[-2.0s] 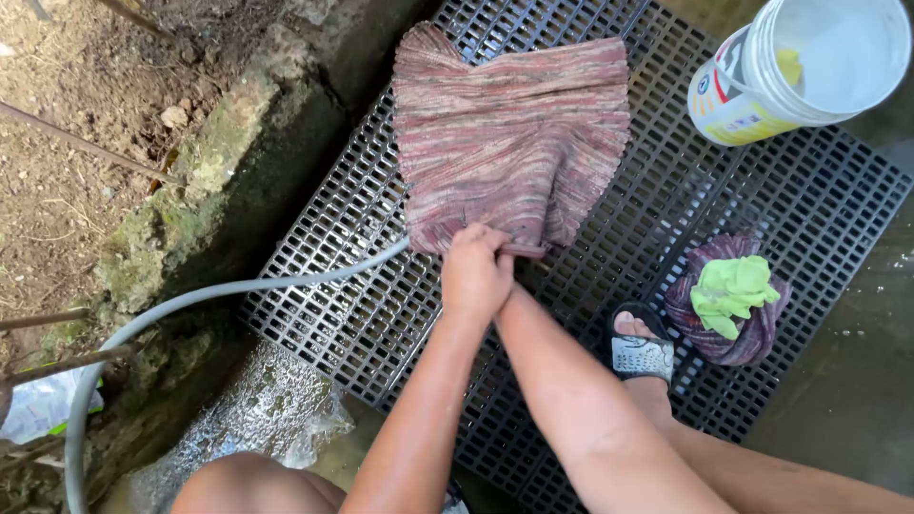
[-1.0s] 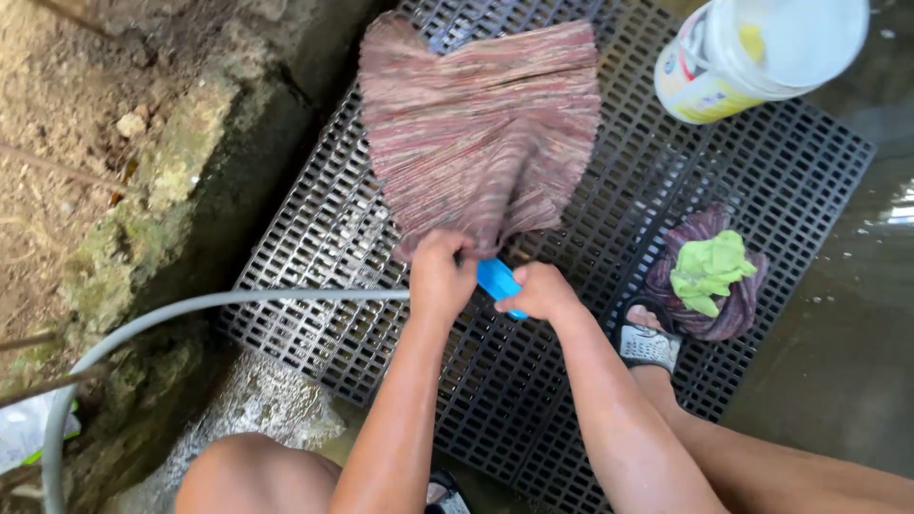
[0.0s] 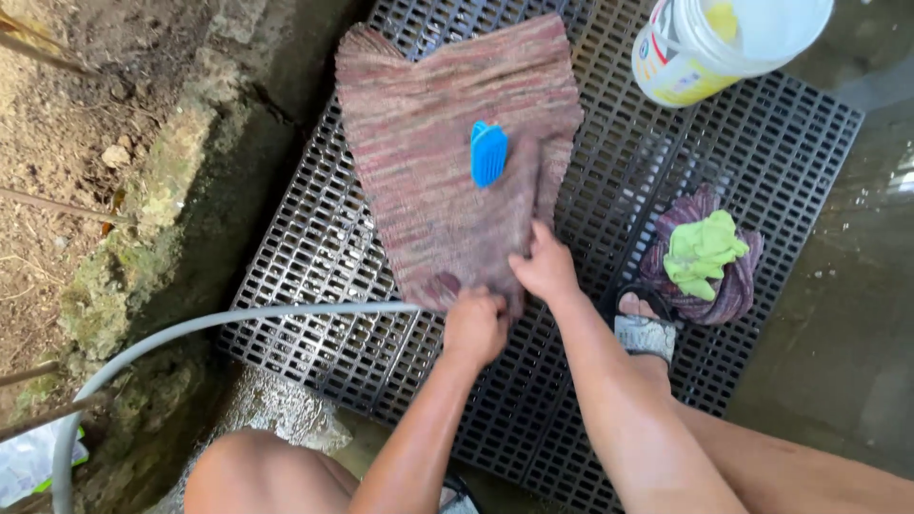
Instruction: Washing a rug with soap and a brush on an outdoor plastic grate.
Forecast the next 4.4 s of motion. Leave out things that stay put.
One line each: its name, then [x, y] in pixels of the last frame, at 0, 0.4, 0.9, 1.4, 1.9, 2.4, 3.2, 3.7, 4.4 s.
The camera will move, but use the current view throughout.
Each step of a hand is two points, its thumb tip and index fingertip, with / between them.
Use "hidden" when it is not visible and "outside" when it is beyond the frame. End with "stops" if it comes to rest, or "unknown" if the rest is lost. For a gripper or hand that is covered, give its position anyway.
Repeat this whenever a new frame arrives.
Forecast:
striped reddish woven rug: [460, 160] [479, 212] [481, 222] [488, 230] [474, 191] [479, 216] [481, 236] stops
green and white detergent sachet: [37, 460] [37, 460] [37, 460] [37, 460] [37, 460] [37, 460] [37, 460] [37, 460] [10, 429]
left hand: [507, 321]/[505, 314] [506, 340]/[490, 324] [482, 323]/[454, 242] [462, 217]/[440, 181] [457, 174]/[421, 125] [460, 258]/[420, 208] [214, 362]/[179, 342] outside outside
right hand: [514, 263]/[532, 229] [529, 267]/[547, 266] [508, 304]/[528, 231] [516, 207]/[532, 161] [497, 161]/[514, 99] [515, 242]/[539, 198] [220, 355]/[209, 315] outside outside

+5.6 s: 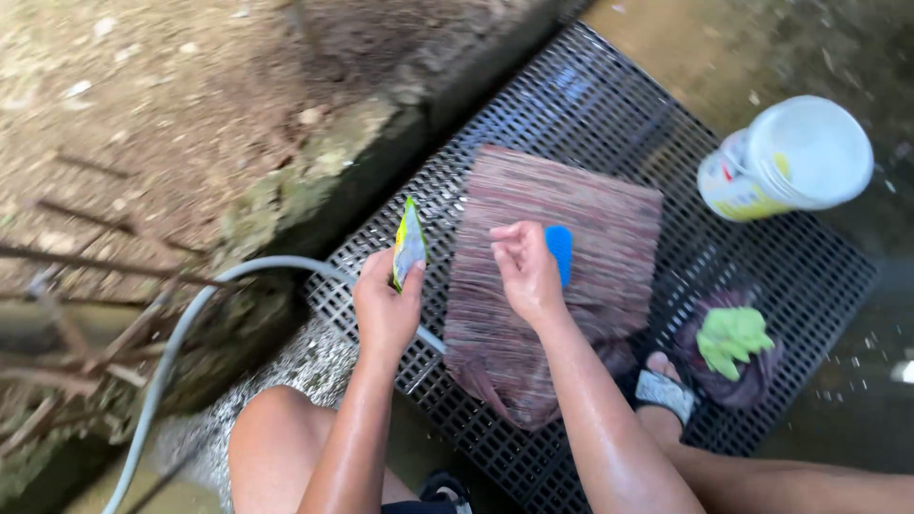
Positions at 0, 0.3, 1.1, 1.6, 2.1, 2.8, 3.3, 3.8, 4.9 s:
green and white detergent sachet: [408, 243] [520, 235] [608, 199] [646, 209] [610, 189] [574, 166] [574, 182] [658, 230] [664, 209]
left hand: [418, 269]/[409, 255] [540, 244]/[533, 228] [619, 220]/[614, 214] [607, 242]/[599, 235] [617, 262]/[612, 248] [572, 259]/[568, 247] [577, 262]/[573, 249] [614, 287]/[611, 274] [664, 260]/[662, 240]
right hand: [496, 253]/[498, 239] [558, 252]/[543, 236] [645, 219]/[651, 196] [667, 213]/[668, 201] [638, 196]/[640, 185] [592, 173]/[597, 160] [603, 187]/[606, 175] [677, 240]/[680, 229] [685, 220]/[687, 210]

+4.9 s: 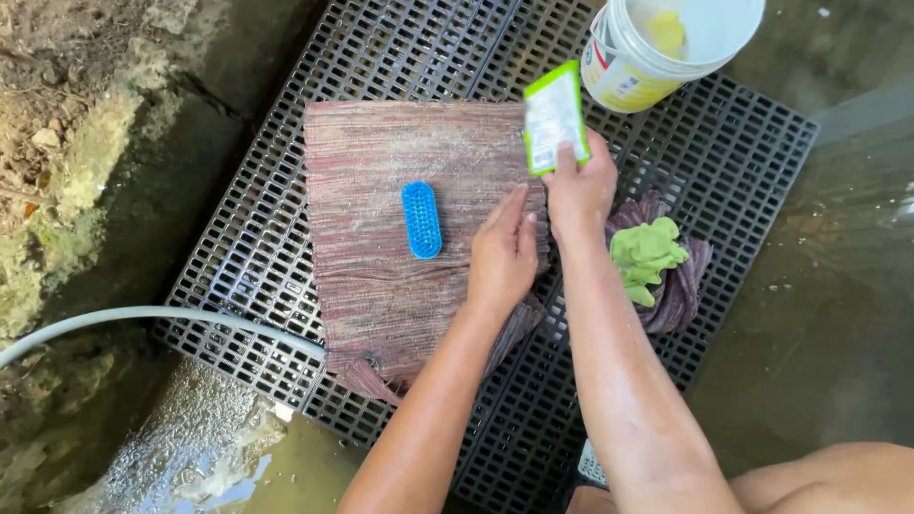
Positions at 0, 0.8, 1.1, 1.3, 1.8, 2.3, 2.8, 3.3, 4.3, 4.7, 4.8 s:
green and white detergent sachet: [556, 119] [540, 142] [507, 186] [480, 209] [449, 203] [397, 207] [314, 211] [302, 174] [304, 106] [367, 114] [404, 110]
left hand: [527, 217]/[522, 187] [506, 242]/[499, 214] [488, 274]/[478, 249] [478, 293]/[467, 270] [440, 299]/[429, 276] [412, 309]/[399, 287] [369, 308]/[356, 285] [350, 279]/[340, 256] [320, 208]/[304, 176] [372, 203]/[359, 168] [394, 201]/[385, 166]
right hand: [558, 144]/[560, 128] [555, 161]/[558, 144] [519, 204]/[517, 189] [501, 219]/[499, 205] [454, 227]/[452, 212] [407, 228]/[406, 214] [340, 223]/[341, 206] [328, 188]/[330, 169] [316, 129]/[316, 110] [387, 132]/[387, 116] [416, 134]/[418, 118]

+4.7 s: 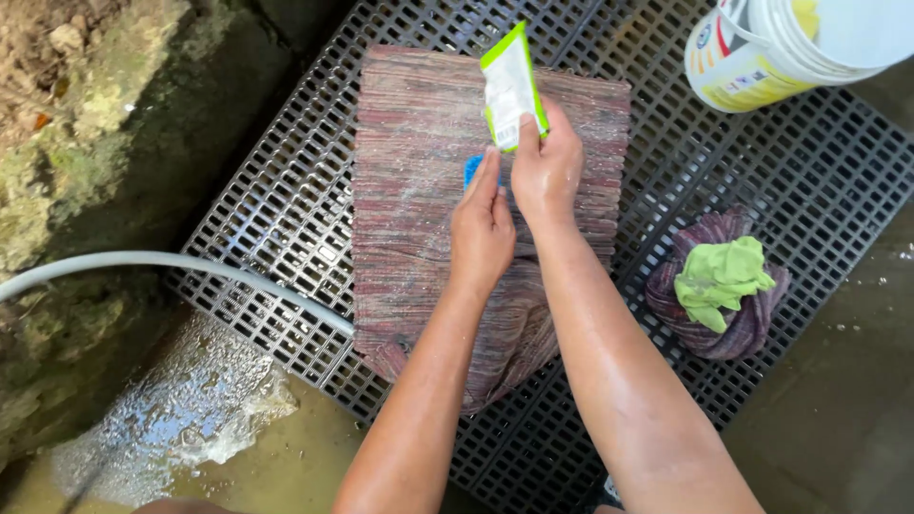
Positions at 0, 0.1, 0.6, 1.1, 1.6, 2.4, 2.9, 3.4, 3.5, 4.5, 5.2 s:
striped reddish woven rug: [483, 221] [483, 221] [483, 221] [483, 221] [483, 221] [483, 221] [483, 221] [460, 221] [463, 214] [462, 156] [474, 134]
green and white detergent sachet: [513, 89] [554, 91] [641, 107] [618, 211] [601, 224] [530, 226] [469, 242] [441, 223] [444, 211] [448, 74] [476, 119]
left hand: [495, 189]/[491, 148] [519, 191]/[518, 151] [598, 207]/[603, 167] [608, 288]/[609, 253] [606, 305]/[603, 268] [545, 290]/[535, 262] [461, 261]/[455, 253] [427, 229]/[417, 221] [432, 219]/[424, 208] [436, 88]/[421, 67] [463, 141]/[452, 118]
right hand: [532, 113]/[534, 95] [561, 120]/[565, 103] [657, 134]/[663, 120] [645, 226]/[643, 216] [627, 233]/[622, 224] [555, 230]/[547, 222] [488, 272]/[483, 249] [486, 228]/[494, 182] [492, 210]/[496, 165] [515, 88]/[518, 54] [484, 156]/[491, 120]

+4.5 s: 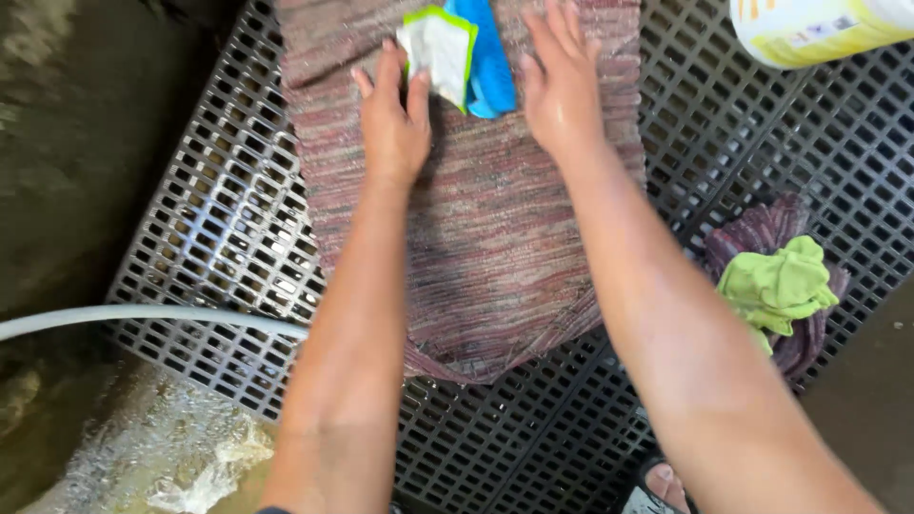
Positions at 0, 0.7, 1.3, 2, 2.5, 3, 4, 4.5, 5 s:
striped reddish woven rug: [464, 164] [479, 135] [491, 172] [503, 181] [503, 181] [501, 179] [493, 177] [508, 186] [503, 185]
green and white detergent sachet: [438, 54] [479, 112] [502, 218] [608, 194] [536, 173] [481, 184] [550, 239] [629, 246] [660, 245]
left hand: [424, 75]/[402, 47] [463, 142]/[447, 112] [486, 234]/[471, 214] [528, 280]/[523, 268] [530, 292]/[526, 283] [503, 307]/[494, 288] [555, 330]/[539, 302] [616, 356]/[615, 342] [547, 295]/[538, 276]
right hand: [528, 67]/[531, 20] [491, 157]/[498, 109] [499, 271]/[503, 217] [616, 220]/[610, 202] [555, 193]/[549, 181] [503, 206]/[499, 192] [561, 261]/[548, 245] [634, 272]/[631, 246] [662, 275]/[656, 253]

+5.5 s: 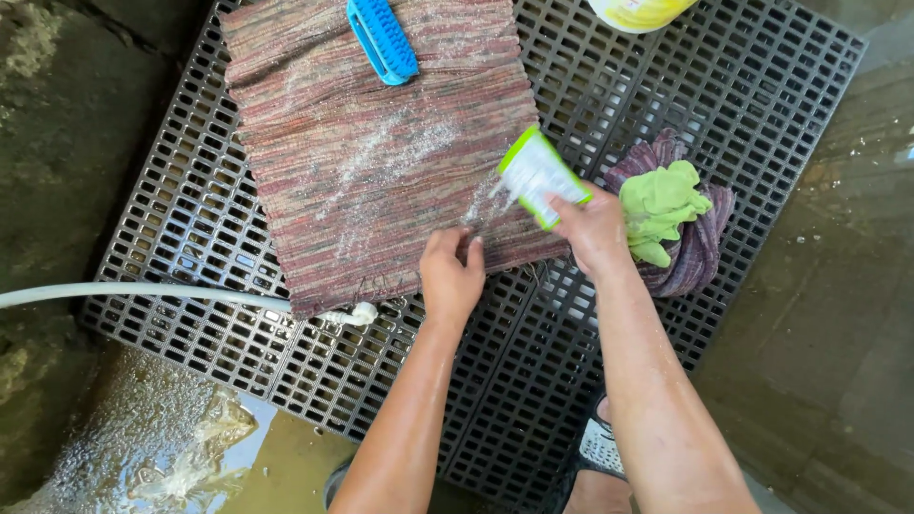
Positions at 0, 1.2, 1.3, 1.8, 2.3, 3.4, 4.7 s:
green and white detergent sachet: [543, 178] [467, 122] [455, 111] [353, 119] [338, 194] [448, 176] [552, 174]
left hand: [476, 241]/[469, 232] [445, 254]/[438, 241] [437, 254]/[432, 242] [411, 263]/[405, 252] [377, 264]/[370, 257] [422, 271]/[417, 267] [521, 258]/[518, 248]
right hand: [552, 193]/[551, 183] [483, 138]/[482, 126] [454, 139]/[455, 127] [359, 144]/[361, 135] [354, 207]/[355, 194] [455, 197]/[450, 185] [559, 197]/[553, 186]

